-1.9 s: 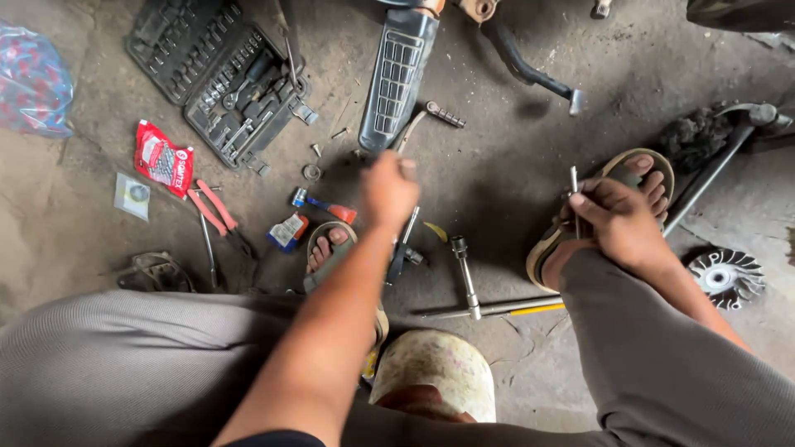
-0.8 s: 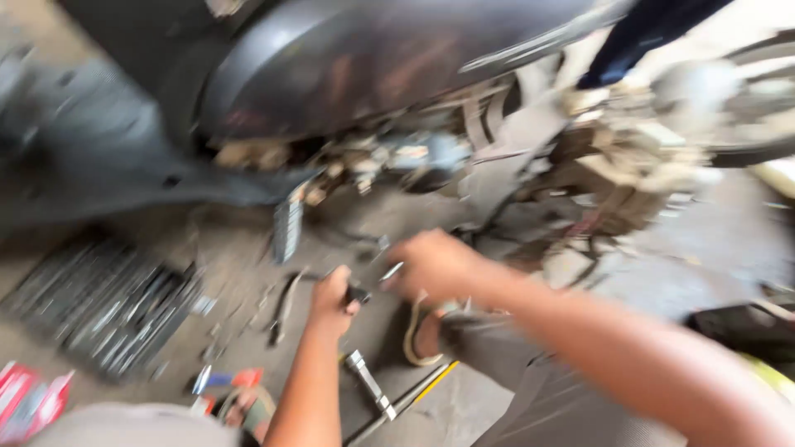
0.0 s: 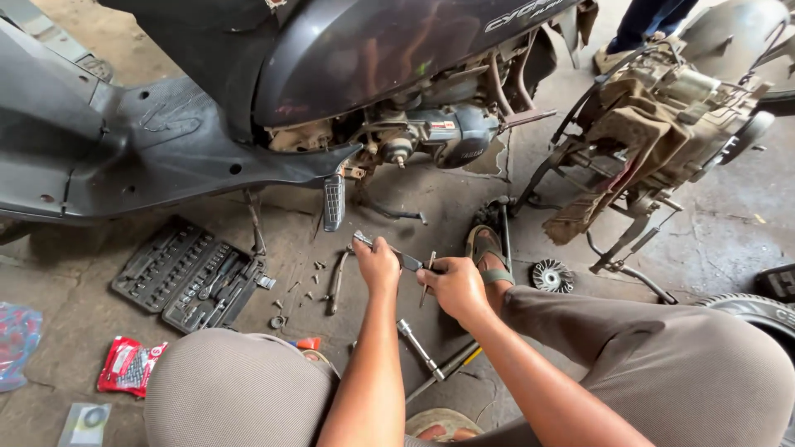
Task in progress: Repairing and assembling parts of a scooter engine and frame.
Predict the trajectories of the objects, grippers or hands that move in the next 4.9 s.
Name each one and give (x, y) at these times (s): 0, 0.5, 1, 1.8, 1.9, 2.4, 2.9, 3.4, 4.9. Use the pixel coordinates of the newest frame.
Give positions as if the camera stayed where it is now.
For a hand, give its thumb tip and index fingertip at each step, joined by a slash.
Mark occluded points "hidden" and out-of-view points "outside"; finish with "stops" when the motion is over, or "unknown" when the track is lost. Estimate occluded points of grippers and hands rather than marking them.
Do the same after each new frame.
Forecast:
black-handled socket driver: (400, 258) (418, 198) (422, 138) (419, 137) (419, 134) (406, 166) (353, 196) (348, 190) hidden
left hand: (379, 242)/(371, 238) (418, 188)/(409, 189) (424, 164)/(412, 158) (436, 162)/(421, 150) (426, 162)/(422, 155) (370, 175)/(374, 175) (329, 184)/(332, 182) (304, 217)/(309, 214) (316, 224)/(325, 226)
right hand: (418, 274)/(424, 276) (424, 223)/(421, 224) (415, 163)/(405, 160) (404, 168)/(413, 148) (407, 165)/(415, 144) (402, 203)/(417, 168) (348, 218)/(357, 199) (342, 212)/(349, 194) (325, 207)/(324, 200)

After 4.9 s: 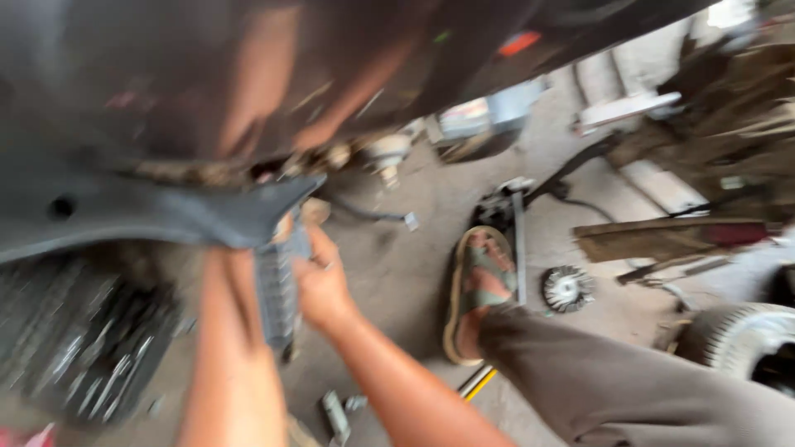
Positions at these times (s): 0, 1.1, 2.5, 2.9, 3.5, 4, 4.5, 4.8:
black-handled socket driver: hidden hidden hidden (275, 268) (294, 247) (300, 246) (299, 252) (308, 252)
thin metal rod: hidden (289, 349) hidden hidden hidden (312, 265) (302, 266) hidden
left hand: (275, 210)/(287, 210) (287, 210)/(302, 212) (310, 307)/(299, 301) (302, 274)/(284, 274) (296, 257)/(293, 252) (284, 244)/(305, 237) (265, 276)/(227, 280) (293, 246)/(272, 240)
right hand: (279, 252)/(277, 236) (289, 273)/(308, 227) (288, 272)/(308, 266) (273, 286)/(284, 273) (284, 294)/(299, 252) (297, 230)/(294, 229) (308, 216)/(298, 215) (290, 221)/(278, 215)

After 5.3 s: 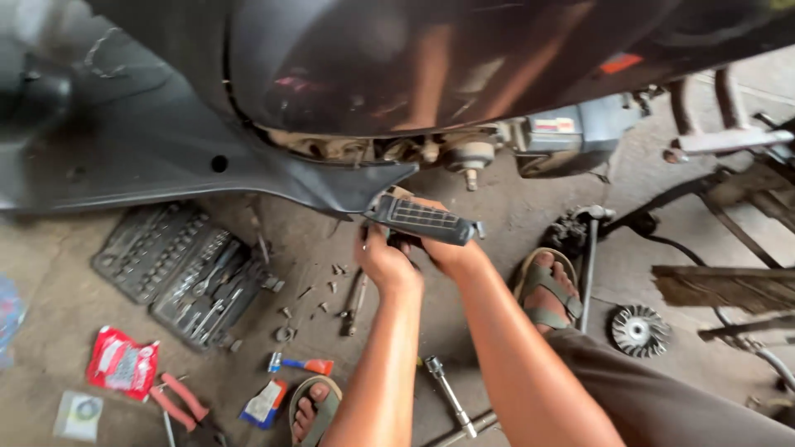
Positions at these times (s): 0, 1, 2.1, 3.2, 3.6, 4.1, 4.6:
black-handled socket driver: (395, 237) (385, 235) (378, 235) (386, 227) (379, 227) (387, 234) (379, 232)
thin metal rod: hidden (401, 253) (378, 246) (406, 246) (389, 234) (393, 250) (381, 253)
left hand: (372, 218)/(382, 214) (362, 251)/(390, 247) (327, 242)/(358, 246) (382, 252)/(359, 229) (396, 216)/(380, 211) (364, 245)/(384, 240) (371, 248)/(386, 249)
right hand: (396, 209)/(388, 218) (392, 197)/(385, 203) (381, 187)/(376, 189) (392, 192)/(382, 187) (391, 184)/(382, 191) (388, 189)/(385, 188) (387, 195)/(379, 188)

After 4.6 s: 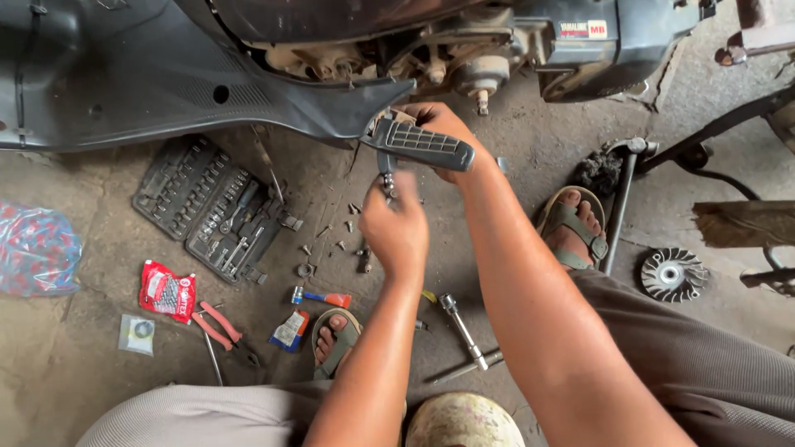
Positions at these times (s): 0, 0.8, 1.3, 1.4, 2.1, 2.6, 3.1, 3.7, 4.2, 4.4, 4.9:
black-handled socket driver: (386, 166) (387, 172) (387, 161) (381, 162) (391, 163) (387, 172) (384, 184) (381, 177) (397, 170) (408, 175) (462, 190)
thin metal rod: (389, 189) (381, 191) (392, 182) (383, 181) (384, 180) (399, 191) (391, 202) (384, 187) (401, 182) (408, 185) hidden
left hand: (379, 184)/(395, 185) (365, 174)/(387, 183) (399, 186)/(346, 168) (398, 170)/(356, 154) (421, 198)/(371, 177) (365, 169)/(412, 174) (383, 118)/(393, 121) (370, 116)/(374, 115) (342, 96)/(347, 93) (357, 99)/(362, 95) (404, 139)/(404, 142)
right hand: (391, 123)/(384, 116) (391, 143)/(394, 136) (395, 132)/(399, 126) (388, 138)/(391, 134) (381, 134)/(394, 117) (400, 139)/(404, 137) (413, 154)/(414, 129) (383, 150)/(382, 138) (386, 150)/(380, 133) (379, 162)/(391, 147) (446, 217)/(463, 221)

